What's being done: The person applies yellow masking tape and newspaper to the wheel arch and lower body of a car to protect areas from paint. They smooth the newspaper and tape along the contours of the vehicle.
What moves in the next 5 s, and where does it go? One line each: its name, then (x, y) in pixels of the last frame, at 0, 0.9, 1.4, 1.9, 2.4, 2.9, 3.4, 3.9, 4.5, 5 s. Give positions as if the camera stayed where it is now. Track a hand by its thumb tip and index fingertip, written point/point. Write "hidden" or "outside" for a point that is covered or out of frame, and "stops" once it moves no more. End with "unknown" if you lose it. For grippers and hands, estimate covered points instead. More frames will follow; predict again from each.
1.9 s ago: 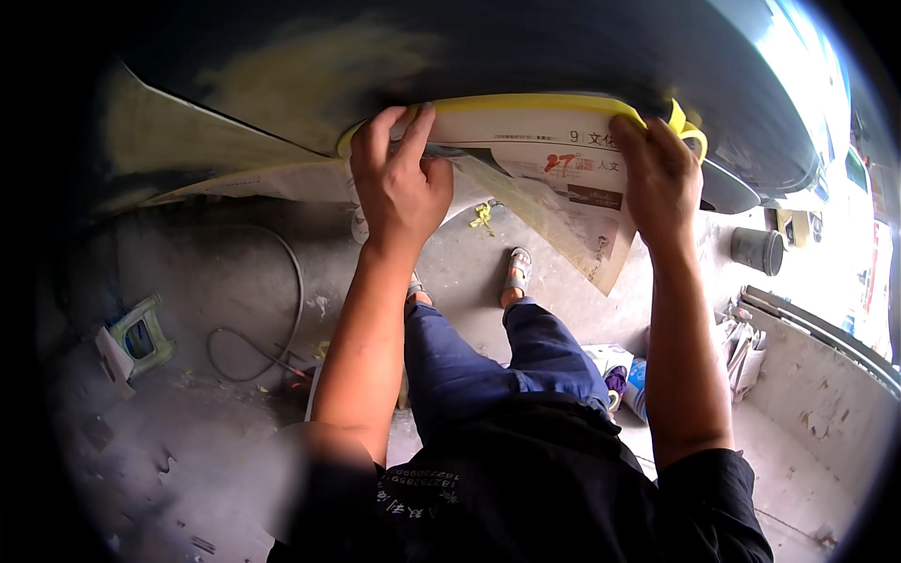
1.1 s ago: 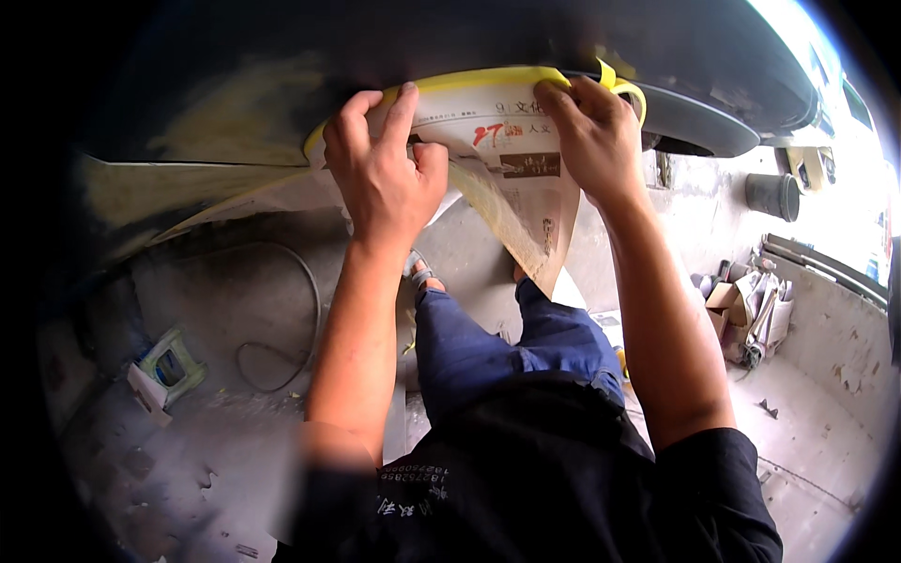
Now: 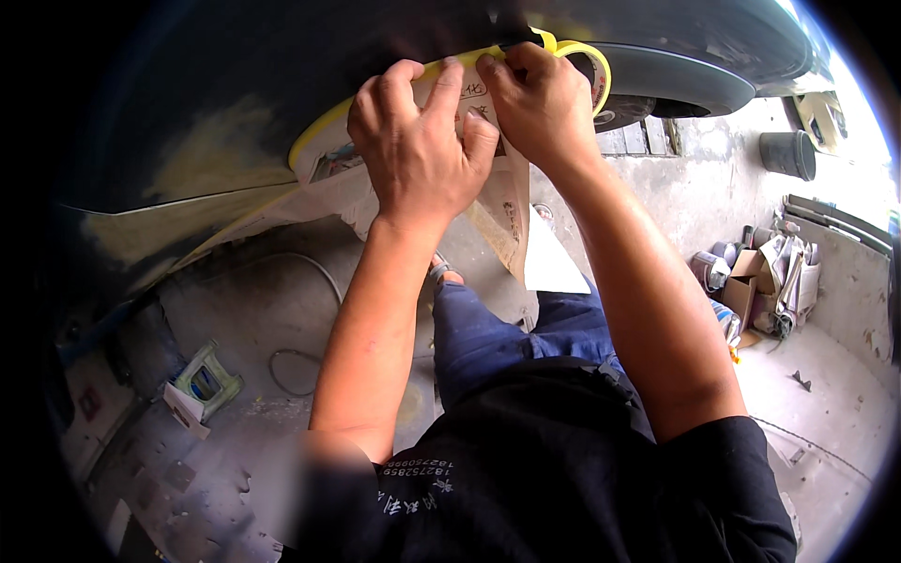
roll of yellow masking tape: (583, 76) (619, 76) (645, 237) (652, 226) (755, 158) (766, 133) (774, 126) (691, 161) (618, 148) (560, 144)
newspaper sheet with red 27: (486, 190) (387, 175) (327, 207) (440, 158) (503, 161) (487, 105) (483, 70) (499, 202) (434, 143) (400, 157)
left hand: (471, 116)/(456, 70) (527, 108)/(508, 62) (426, 150)/(379, 99) (352, 240)/(339, 237) (458, 216)/(431, 206) (512, 174)/(520, 147) (522, 129)/(536, 109) (534, 136)/(554, 119) (546, 104)/(532, 87) (550, 123)/(547, 107)
right hand: (485, 62)/(502, 69) (544, 67)/(552, 83) (590, 300)/(595, 223) (614, 236)/(614, 220) (699, 137)/(713, 132) (712, 104)/(735, 84) (754, 104)/(752, 74) (665, 153)/(689, 144) (543, 164)/(541, 143) (556, 147)/(557, 131)

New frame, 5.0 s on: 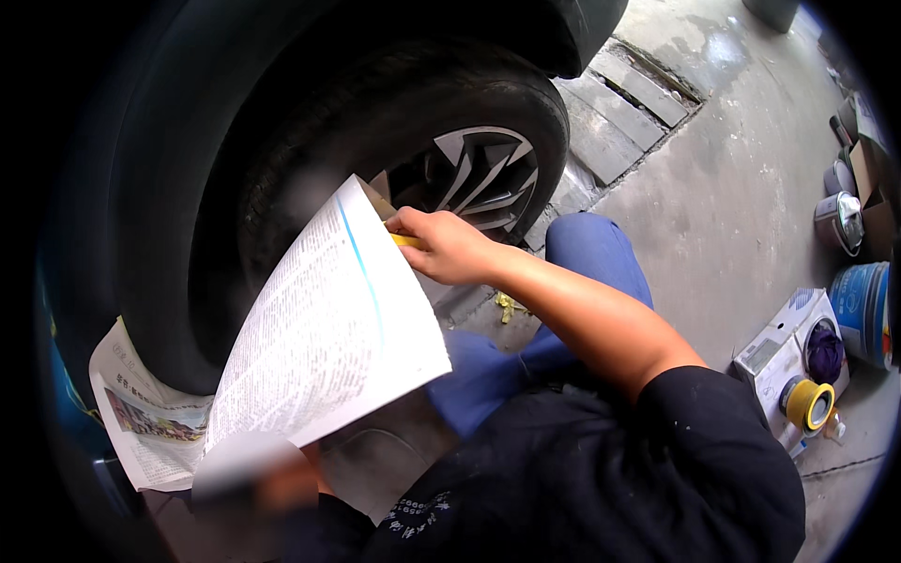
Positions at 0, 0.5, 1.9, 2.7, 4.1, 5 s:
roll of yellow masking tape: (407, 242) (424, 238) hidden (422, 274) (449, 289) hidden
newspaper sheet with red 27: (317, 345) (291, 324) (295, 369) (309, 369) (345, 390) (336, 374)
left hand: (357, 234)/(355, 214) (376, 228)/(375, 211) (389, 258)/(393, 215) (389, 253)/(395, 223) (435, 290)/(434, 292) (406, 253)/(412, 259)
right hand: (393, 255)/(393, 229) (432, 241)/(418, 229) (455, 168)/(454, 169) (394, 244)/(397, 248) (455, 298)/(431, 264) (449, 222)/(455, 227)

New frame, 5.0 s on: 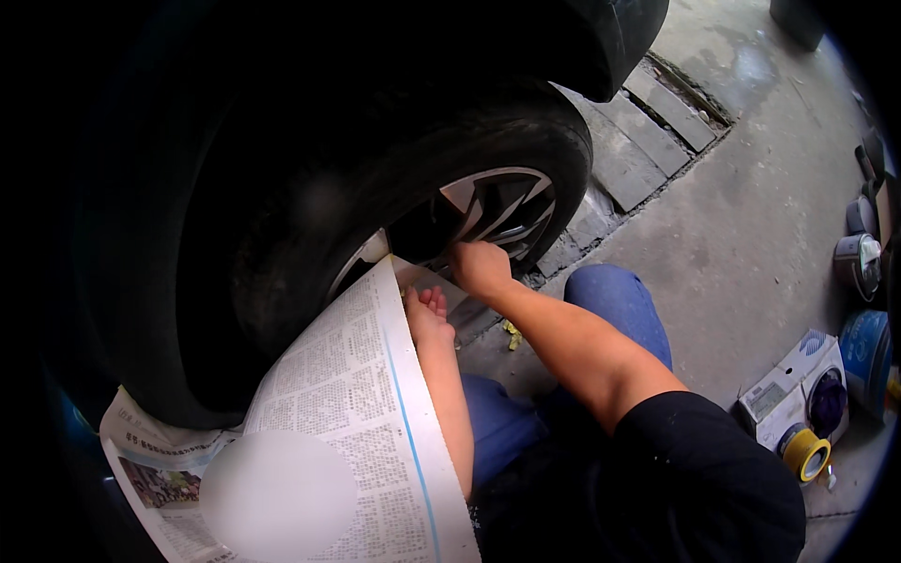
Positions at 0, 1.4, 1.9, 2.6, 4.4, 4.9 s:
roll of yellow masking tape: hidden hidden (550, 238) hidden (462, 278) (446, 275)
newspaper sheet with red 27: (338, 408) (352, 378) (254, 448) (259, 395) (265, 372) (267, 359)
left hand: (409, 287)/(415, 291) (455, 238)/(465, 234) (315, 520)/(306, 497) (167, 465)/(138, 423) (213, 383)/(167, 392) (383, 343)/(369, 328)
right hand: (455, 258)/(461, 262) (512, 276)/(516, 274) (561, 291)/(518, 224) (503, 371)/(519, 369) (448, 312)/(468, 310) (418, 303)/(433, 298)

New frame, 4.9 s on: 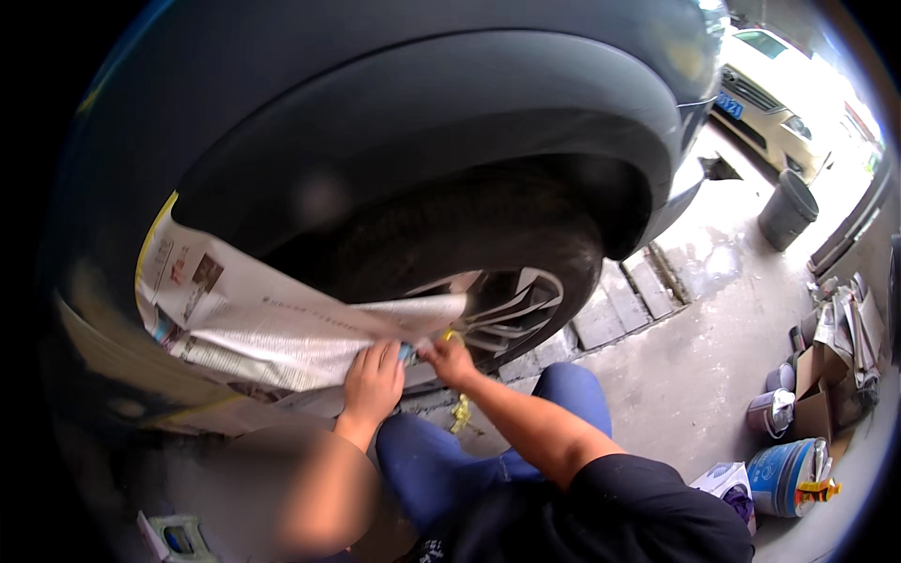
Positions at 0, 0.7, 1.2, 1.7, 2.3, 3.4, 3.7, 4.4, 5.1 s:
roll of yellow masking tape: (449, 339) (438, 369) (420, 376) (433, 367) hidden (458, 386) (468, 395) (490, 383) (385, 382)
left hand: (395, 365)/(395, 345) (412, 362)/(412, 344) (410, 361)/(408, 354) (400, 345)/(403, 334) (406, 347)/(404, 340) (427, 391)/(426, 377) (434, 377)/(426, 364) (402, 378)/(387, 366) (356, 407)/(333, 388)
right hand: (417, 351)/(427, 354) (440, 387)/(448, 348) (431, 394)/(427, 352) (427, 362)/(426, 365) (425, 356)/(424, 356) (449, 371)/(445, 372) (459, 387)/(456, 378) (484, 380)/(477, 368) (405, 405)/(374, 366)

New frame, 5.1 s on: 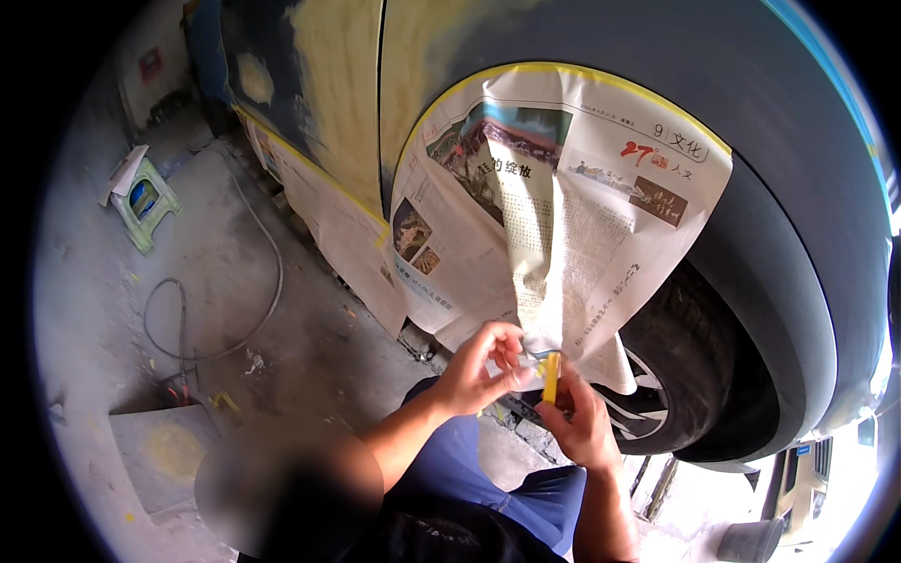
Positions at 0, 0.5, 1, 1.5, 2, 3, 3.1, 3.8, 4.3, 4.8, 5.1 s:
roll of yellow masking tape: (550, 379) (607, 347) (607, 340) (591, 330) (588, 409) outside outside (331, 386) (347, 301) (403, 345) (403, 341)
left hand: (526, 375)/(518, 337) (464, 270)/(458, 275) (478, 247)/(462, 243) (571, 272)/(512, 238) (584, 304)/(508, 246) (440, 418)/(431, 392) (381, 503)/(378, 493) (317, 395)/(333, 395) (345, 291)/(343, 294) (385, 254)/(384, 251) (389, 252)/(389, 249)
right hand: (541, 408)/(559, 360) (591, 344)/(590, 330) (604, 301)/(611, 304) (599, 307)/(598, 306) (598, 410)/(600, 401) outside outside (324, 392)/(343, 355) (344, 306)/(359, 291) (398, 329)/(406, 325) (411, 317)/(415, 320)

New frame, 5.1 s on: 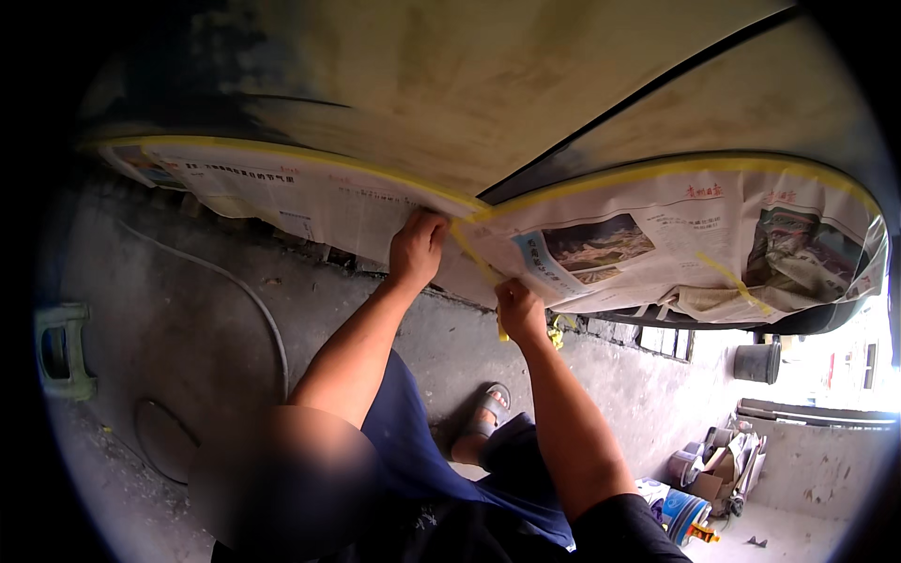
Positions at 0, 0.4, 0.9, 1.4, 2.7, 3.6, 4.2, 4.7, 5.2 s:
roll of yellow masking tape: (503, 322) (505, 314) (498, 302) (495, 286) (509, 271) (526, 394) (596, 496) (432, 518) (158, 295)
left hand: (442, 225)/(440, 221) (453, 217)/(447, 213) (457, 212)/(453, 220) (467, 213)/(478, 211) (444, 210)/(454, 201) (476, 221)/(471, 232) (491, 466)/(477, 455) outside/(317, 562) (142, 506)/(152, 503)
right hand: (498, 291)/(500, 290) (506, 280)/(506, 282) (507, 270)/(506, 274) (512, 254)/(509, 260) (517, 242)/(518, 237) (525, 368)/(520, 362) (589, 468)/(587, 468) (422, 513)/(428, 514) (147, 284)/(159, 278)

